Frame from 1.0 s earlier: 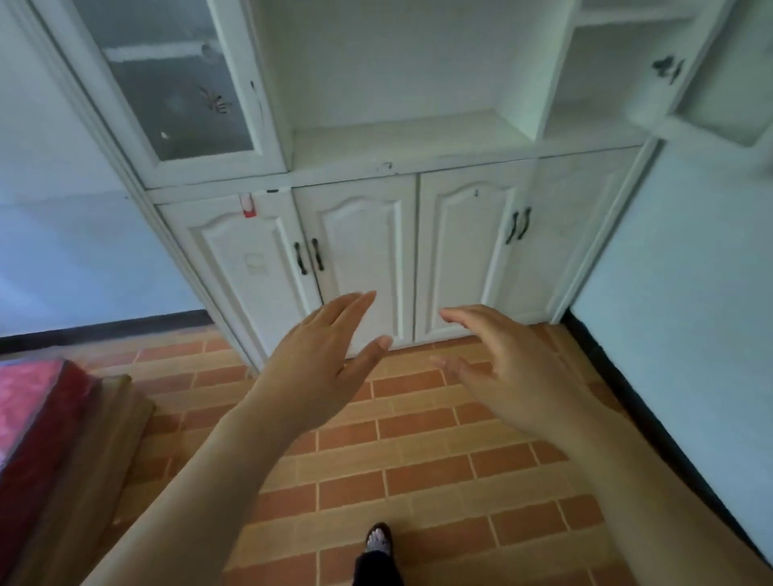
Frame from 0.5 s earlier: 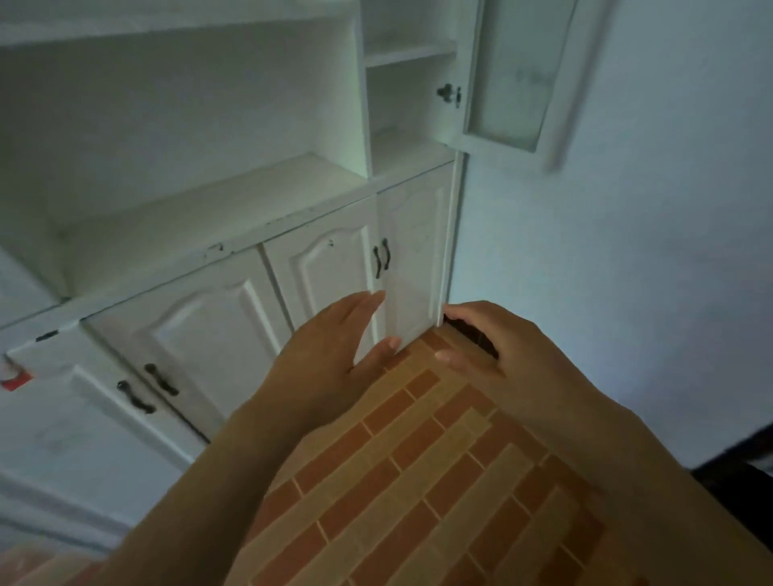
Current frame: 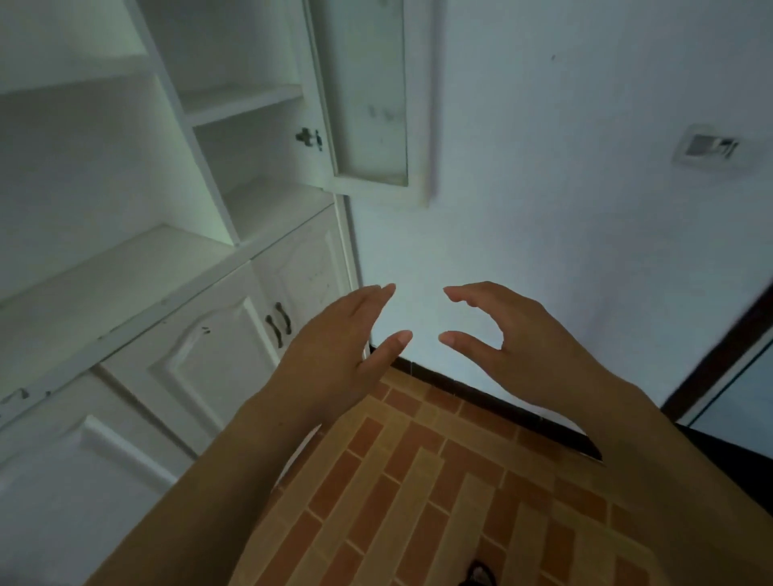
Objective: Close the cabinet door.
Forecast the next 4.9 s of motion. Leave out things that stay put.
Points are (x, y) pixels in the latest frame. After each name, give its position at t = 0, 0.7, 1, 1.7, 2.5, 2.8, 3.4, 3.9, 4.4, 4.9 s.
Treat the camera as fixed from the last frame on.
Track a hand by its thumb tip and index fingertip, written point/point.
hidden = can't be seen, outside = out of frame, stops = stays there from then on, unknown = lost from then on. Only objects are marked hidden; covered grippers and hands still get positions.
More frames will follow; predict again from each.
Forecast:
white glass-paneled cabinet door: (368, 91) (368, 91) (368, 91) (368, 91) outside outside outside outside outside outside
left hand: (411, 332)/(398, 278) (510, 180)/(497, 155) (490, 126)/(482, 107) (430, 8)/outside outside outside outside outside outside outside
right hand: (442, 334)/(437, 288) (523, 173)/(521, 153) (498, 125)/(498, 109) (458, 14)/outside outside outside outside outside outside outside

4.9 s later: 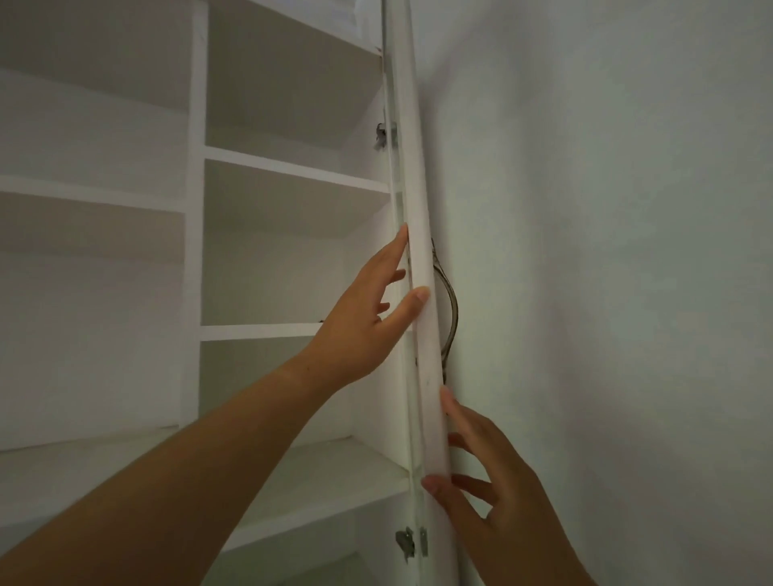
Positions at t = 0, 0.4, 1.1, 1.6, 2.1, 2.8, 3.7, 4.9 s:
white glass-paneled cabinet door: (420, 296) (300, 311) (272, 310) (302, 321) (319, 324) (323, 330) stops
left hand: (429, 285)/(409, 221) (335, 306)/(310, 235) (230, 349)/(210, 285) (226, 390)/(207, 331) (218, 427)/(197, 366) (256, 447)/(249, 391) (246, 473)/(233, 397) (235, 499)/(230, 404)
right hand: (425, 475)/(452, 387) (302, 487)/(332, 405) (232, 477)/(246, 404) (237, 468)/(251, 398) (235, 463)/(256, 396) (269, 468)/(283, 392) (267, 490)/(285, 411) (264, 493)/(282, 413)

